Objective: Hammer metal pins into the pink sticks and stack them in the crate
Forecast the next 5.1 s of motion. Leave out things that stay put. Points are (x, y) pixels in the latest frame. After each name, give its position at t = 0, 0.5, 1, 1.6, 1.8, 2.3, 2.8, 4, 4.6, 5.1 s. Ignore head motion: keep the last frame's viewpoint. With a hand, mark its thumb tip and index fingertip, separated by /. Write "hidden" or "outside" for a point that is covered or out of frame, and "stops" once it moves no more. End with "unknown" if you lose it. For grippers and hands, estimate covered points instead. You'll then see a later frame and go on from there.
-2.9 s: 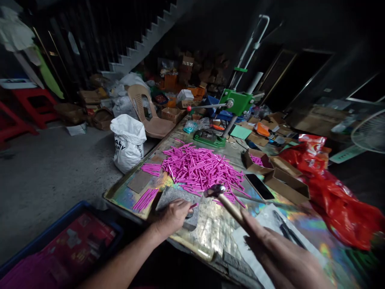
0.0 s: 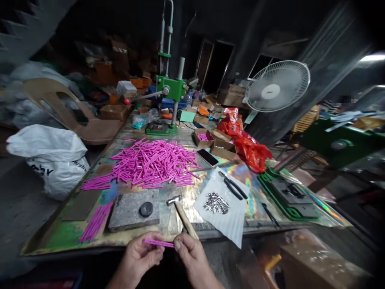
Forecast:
pink stick: (159, 242) (160, 233) (160, 237) (163, 234) (162, 228) (156, 225) (157, 227) (158, 228) (146, 224) (133, 208)
small metal pin: hidden hidden hidden (200, 210) (190, 223) (169, 240) (170, 242) (170, 241) hidden hidden
left hand: (164, 250)/(164, 240) (169, 237)/(168, 238) (168, 240)/(167, 243) (170, 235)/(170, 241) (170, 229)/(170, 233) (164, 226)/(164, 228) (165, 228)/(164, 232) (164, 227)/(165, 232) (152, 222)/(153, 226) (140, 208)/(139, 210)
right hand: (175, 241)/(179, 255) (213, 211)/(209, 213) (207, 206)/(206, 208) (202, 211)/(203, 215) (192, 221)/(193, 222) (172, 238)/(176, 237) (173, 241)/(176, 236) (174, 235)/(175, 226) (172, 233)/(173, 224) (180, 233)/(182, 230)

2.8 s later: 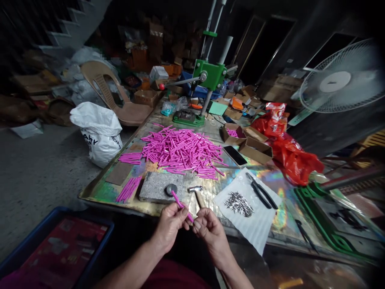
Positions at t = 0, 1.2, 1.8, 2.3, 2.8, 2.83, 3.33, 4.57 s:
wooden-handled hammer: (201, 202) (201, 202) (201, 202) (201, 202) (201, 205) (201, 205) (208, 195) (211, 177)
pink stick: (182, 206) (181, 207) (172, 200) (161, 184) (166, 184) (167, 183) (172, 185) (173, 187)
left hand: (190, 209)/(188, 212) (188, 207)/(187, 212) (177, 201)/(177, 205) (167, 185)/(166, 187) (169, 187)/(171, 191) (169, 188)/(172, 191) (172, 188)/(174, 194) (171, 188)/(173, 196)
right hand: (197, 222)/(199, 219) (196, 217)/(197, 210) (195, 215)/(195, 208) (202, 218)/(202, 216) (206, 215)/(206, 212) (206, 215)/(206, 212) (209, 207)/(211, 210) (221, 206)/(211, 181)

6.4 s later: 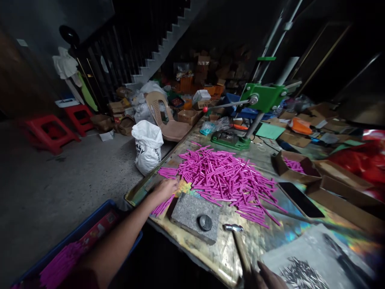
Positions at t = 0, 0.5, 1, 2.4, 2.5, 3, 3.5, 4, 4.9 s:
pink stick: hidden hidden (190, 197) (222, 268) (224, 270) (222, 267) (225, 259) (220, 246) (218, 246)
small metal pin: hidden hidden hidden hidden hidden hidden (289, 272) (242, 277) (232, 276)
left hand: (175, 189)/(177, 189) (192, 188)/(193, 190) (185, 199)/(185, 204) (221, 287)/(216, 288) (222, 288)/outside (222, 284)/(217, 288) (230, 278)/(227, 279) (230, 255)/(227, 257) (228, 254)/(224, 253)

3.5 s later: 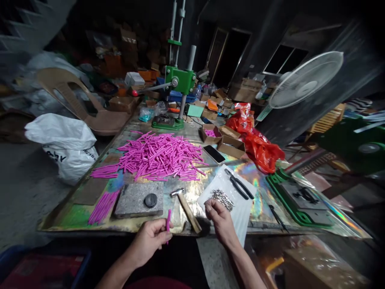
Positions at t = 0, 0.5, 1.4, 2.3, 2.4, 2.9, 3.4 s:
pink stick: (168, 222) (159, 216) (157, 217) (160, 220) (160, 219) (138, 210) (136, 197)
small metal pin: (206, 204) (177, 227) (170, 231) (173, 234) (172, 233) hidden hidden
left hand: (172, 234)/(171, 236) (166, 218)/(166, 220) (165, 218)/(164, 220) (166, 220)/(166, 224) (166, 220)/(166, 224) (146, 209)/(146, 212) (141, 198)/(141, 200)
right hand: (207, 205)/(207, 210) (180, 226)/(181, 225) (173, 230)/(175, 228) (175, 231)/(177, 225) (175, 229)/(177, 221) (173, 225)/(173, 220) (180, 227)/(181, 227)

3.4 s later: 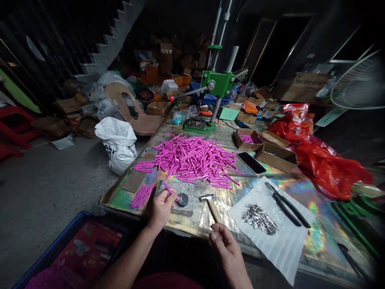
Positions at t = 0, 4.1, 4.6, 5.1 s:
left hand: (176, 193)/(175, 196) (149, 187)/(151, 190) (167, 177)/(166, 179) (160, 185)/(161, 190)

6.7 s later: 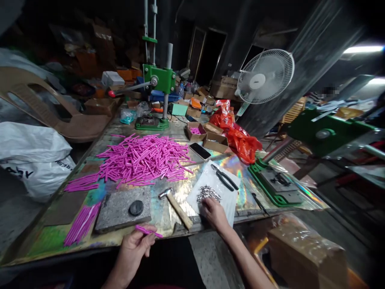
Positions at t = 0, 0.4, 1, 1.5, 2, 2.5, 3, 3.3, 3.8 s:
pink stick: (149, 231) (149, 233) (153, 229) (146, 226) (147, 229) (150, 229) (138, 225) (114, 211) (118, 209)
small metal pin: hidden hidden (188, 210) (163, 236) (163, 240) (165, 241) hidden hidden hidden
left hand: (156, 234)/(156, 233) (157, 235)/(156, 234) (159, 228)/(160, 231) (152, 226)/(154, 228) (152, 228)/(154, 231) (155, 229)/(157, 233) (143, 223)/(146, 227) (121, 210)/(122, 211) (125, 208)/(125, 210)
right hand: (203, 205)/(201, 207) (201, 203)/(200, 207) (192, 213)/(189, 215) (166, 236)/(169, 232) (165, 238)/(169, 233) (166, 235)/(167, 225) (166, 232)/(164, 228) (170, 233)/(168, 230) (172, 232)/(171, 233)

